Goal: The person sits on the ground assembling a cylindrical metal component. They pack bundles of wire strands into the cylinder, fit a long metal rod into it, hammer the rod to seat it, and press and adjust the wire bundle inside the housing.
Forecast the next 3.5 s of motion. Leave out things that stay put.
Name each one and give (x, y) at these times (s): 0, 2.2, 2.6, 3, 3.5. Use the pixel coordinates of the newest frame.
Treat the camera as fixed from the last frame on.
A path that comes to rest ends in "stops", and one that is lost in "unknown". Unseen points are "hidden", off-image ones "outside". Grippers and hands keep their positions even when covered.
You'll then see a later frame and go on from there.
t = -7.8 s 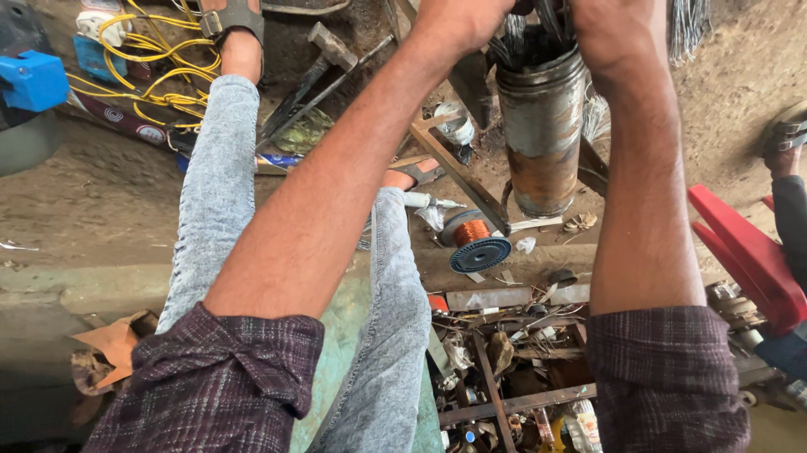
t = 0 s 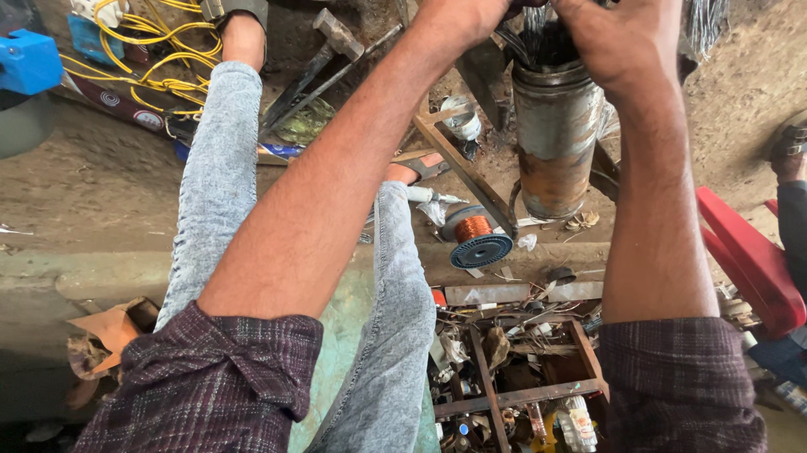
rusty metal cylinder housing: (555, 141) (537, 125) (568, 147) (567, 147) (583, 124)
bundle of grey wire strands: (540, 28) hidden (555, 25) (529, 15) outside

